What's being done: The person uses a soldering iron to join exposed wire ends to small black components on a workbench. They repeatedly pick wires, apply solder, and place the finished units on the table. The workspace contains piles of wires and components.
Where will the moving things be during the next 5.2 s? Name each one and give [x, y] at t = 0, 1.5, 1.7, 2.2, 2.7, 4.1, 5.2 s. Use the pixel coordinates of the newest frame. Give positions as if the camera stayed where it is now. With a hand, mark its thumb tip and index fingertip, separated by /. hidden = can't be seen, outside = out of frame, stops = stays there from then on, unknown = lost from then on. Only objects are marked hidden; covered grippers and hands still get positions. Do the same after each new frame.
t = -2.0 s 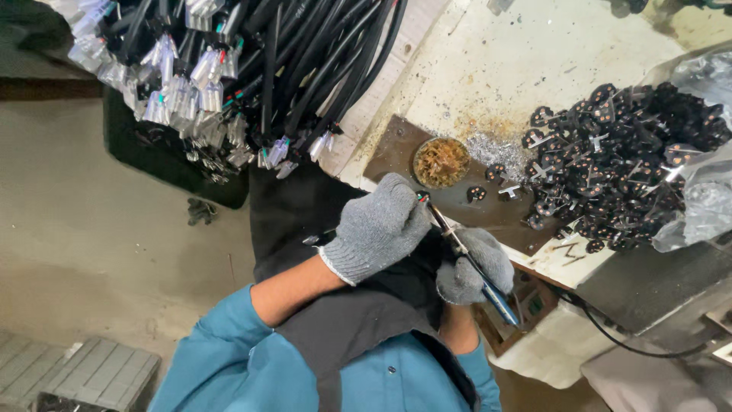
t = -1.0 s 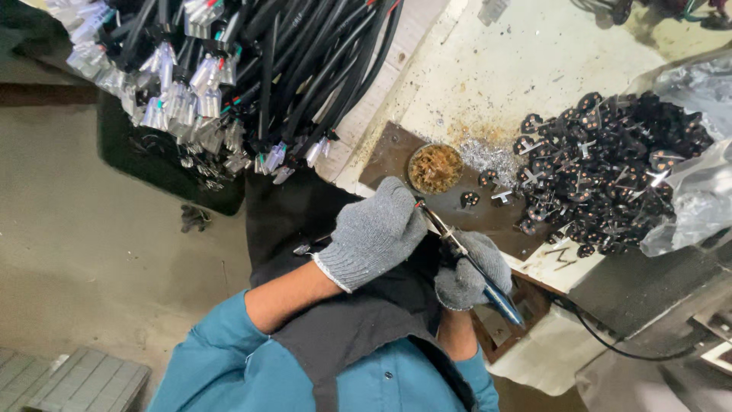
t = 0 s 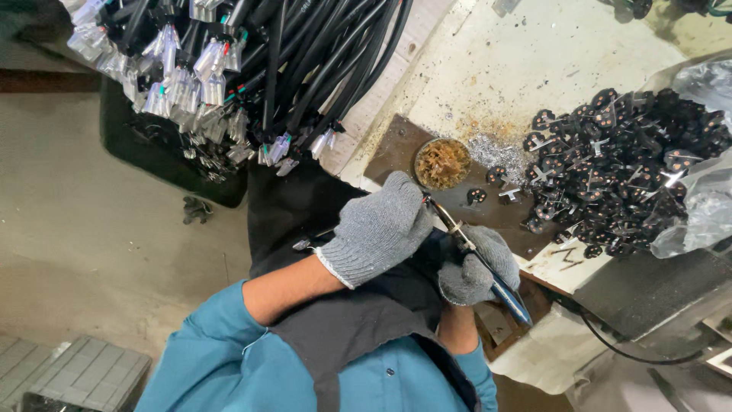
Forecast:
blue-handled soldering iron: [478, 257] [477, 254] [478, 253] [559, 313] [479, 233] [475, 223] [459, 232]
black cable with colored wires and clear plug: [359, 228] [357, 229] [358, 228] [355, 227] [356, 225] [344, 218] [371, 257]
small round black component: [427, 198] [426, 196] [427, 196] [428, 196] [428, 197] [416, 191] [666, 228]
small round black component: [476, 196] [476, 196] [476, 196] [476, 196] [471, 196] [447, 196] [447, 196]
left hand: [431, 216]/[411, 206] [426, 215]/[413, 200] [426, 213]/[413, 200] [424, 211]/[412, 203] [424, 210]/[413, 202] [412, 202]/[401, 193] [364, 252]/[399, 236]
right hand: [461, 245]/[462, 231] [464, 244]/[463, 228] [465, 243]/[461, 229] [528, 289]/[561, 281] [466, 213]/[477, 202] [472, 208]/[482, 192] [462, 215]/[474, 203]

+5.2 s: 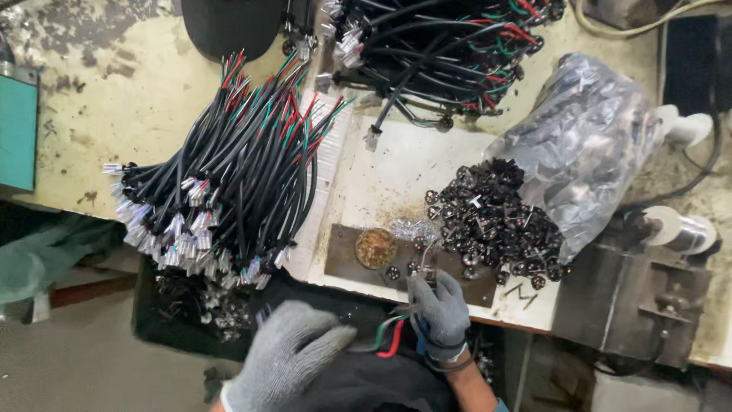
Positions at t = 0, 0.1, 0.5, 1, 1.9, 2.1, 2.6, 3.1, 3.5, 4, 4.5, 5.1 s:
blue-handled soldering iron: [419, 303] [424, 291] [424, 296] [440, 313] [496, 301] [447, 313] [451, 314] [476, 300] [414, 300] [453, 325] [440, 332] [437, 333]
black cable with colored wires and clear plug: [337, 338] [384, 222] hidden hidden hidden hidden hidden hidden hidden hidden hidden hidden
black cable with colored wires and clear plug: hidden hidden hidden hidden [359, 329] [362, 331] [354, 337] [347, 328] [328, 304] [330, 313] stops
small round black component: [479, 234] [497, 226] hidden hidden hidden hidden hidden hidden hidden hidden hidden hidden
small round black component: [392, 272] [392, 272] [392, 272] [392, 272] [392, 272] [392, 272] [392, 272] [392, 272] [390, 280] [377, 283] stops
left hand: [334, 337]/[352, 312] [389, 234]/[411, 212] [321, 207]/[302, 186] [264, 204]/[258, 206] [385, 328]/[385, 325] [387, 329]/[388, 328] [387, 333]/[384, 322] [376, 314]/[374, 310] [365, 274]/[358, 276] [377, 300]/[372, 296] stops
right hand: [417, 289]/[419, 275] [418, 285]/[421, 272] [416, 275]/[425, 269] [430, 293]/[439, 281] [445, 305]/[473, 288] [411, 321]/[438, 289] [412, 321]/[441, 295] [433, 307]/[468, 286] [400, 295]/[405, 285] [442, 312]/[439, 302] [431, 327]/[432, 312] [431, 330]/[431, 314]

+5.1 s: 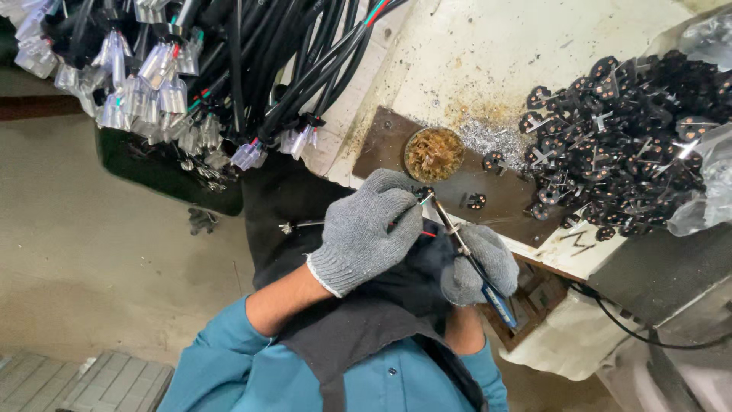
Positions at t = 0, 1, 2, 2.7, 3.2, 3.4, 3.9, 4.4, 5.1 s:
blue-handled soldering iron: [469, 259] [472, 261] [458, 264] [490, 242] [525, 240] [505, 258] [494, 240] [492, 242] [521, 242]
right hand: [465, 255]/[466, 234] [465, 252]/[466, 230] [458, 244]/[460, 234] [480, 241]/[469, 225] [483, 218]/[506, 206] [481, 226]/[507, 217] [500, 239]/[497, 240] [480, 227]/[465, 213] [479, 234]/[494, 229]

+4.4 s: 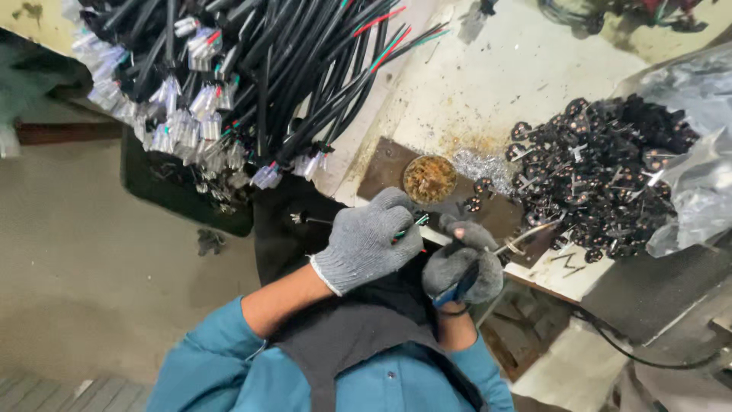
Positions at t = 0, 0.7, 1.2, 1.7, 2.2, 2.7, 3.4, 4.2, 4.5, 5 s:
blue-handled soldering iron: [486, 263] [512, 263] [470, 267] [486, 254] [490, 247] [435, 245] [465, 256] [447, 280] [467, 271] [473, 272]
black cable with colored wires and clear plug: [360, 229] [362, 232] [371, 255] [373, 252] [355, 223] [373, 234] [358, 236] stops
small round black component: [421, 217] [422, 219] [429, 239] [421, 234] hidden hidden [415, 213] stops
left hand: [420, 234]/[406, 229] [418, 237]/[407, 223] [413, 270]/[413, 258] [414, 255]/[413, 244] [403, 206]/[390, 205] [402, 226]/[401, 220] [411, 227]/[399, 222] [415, 229]/[399, 225] stops
right hand: [474, 249]/[461, 236] [474, 255]/[488, 251] [429, 266]/[471, 253] [446, 248]/[495, 237] [456, 234]/[497, 232] [411, 227]/[426, 219] [454, 256]/[465, 241] [450, 261]/[448, 253] [451, 262]/[449, 251] [465, 264]/[462, 248]

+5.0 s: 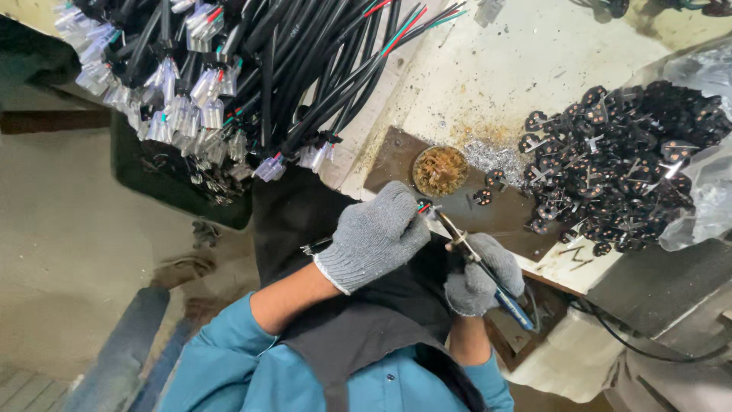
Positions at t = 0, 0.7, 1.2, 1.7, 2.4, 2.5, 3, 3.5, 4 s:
blue-handled soldering iron: [482, 265] [455, 273] [467, 269] [553, 310] [488, 240] [491, 232] [506, 235] [533, 191] [493, 235]
black cable with colored wires and clear plug: [364, 231] [365, 233] [367, 233] [364, 232] [339, 227] [341, 226] [341, 224] [356, 226] [357, 220]
small round black component: [424, 206] [423, 207] [422, 207] [426, 205] [395, 190] [397, 190] [399, 190] [412, 194] [411, 195]
small round black component: [483, 197] [483, 197] [483, 197] [483, 197] [472, 208] [473, 201] [483, 209] [445, 204] [445, 204]
small round black component: hidden hidden hidden hidden hidden hidden hidden [540, 121] [479, 211]
left hand: [425, 226]/[408, 218] [427, 225]/[409, 218] [425, 221]/[409, 216] [423, 218]/[409, 214] [397, 201]/[383, 201] [394, 201]/[379, 200] [398, 202]/[383, 200] [408, 205]/[395, 202] [410, 206]/[396, 200]
right hand: [474, 258]/[470, 242] [457, 259]/[458, 245] [461, 246]/[454, 239] [520, 256]/[539, 243] [464, 213]/[489, 205] [464, 210]/[497, 201] [470, 210]/[505, 206] [535, 168]/[546, 151] [465, 217]/[489, 210]

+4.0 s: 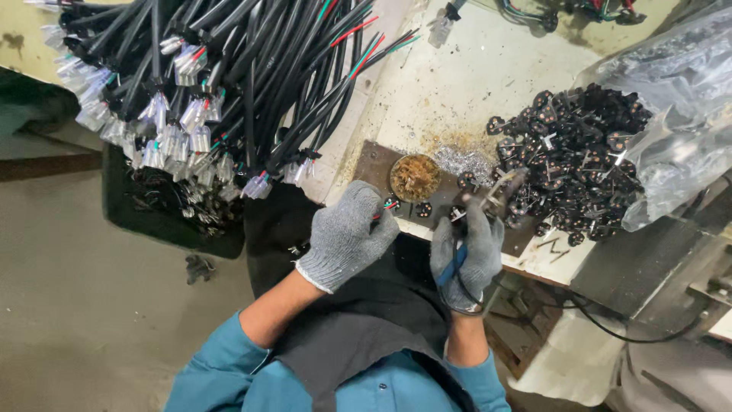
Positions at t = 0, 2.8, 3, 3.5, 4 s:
blue-handled soldering iron: [472, 235] [454, 225] [463, 235] [471, 250] [456, 264]
small round black component: [457, 214] [445, 199] [449, 202] stops
right hand: [445, 221]/[465, 211] [443, 224]/[456, 215] [450, 213]/[463, 204] [450, 227]/[454, 214] [456, 243]/[488, 224]

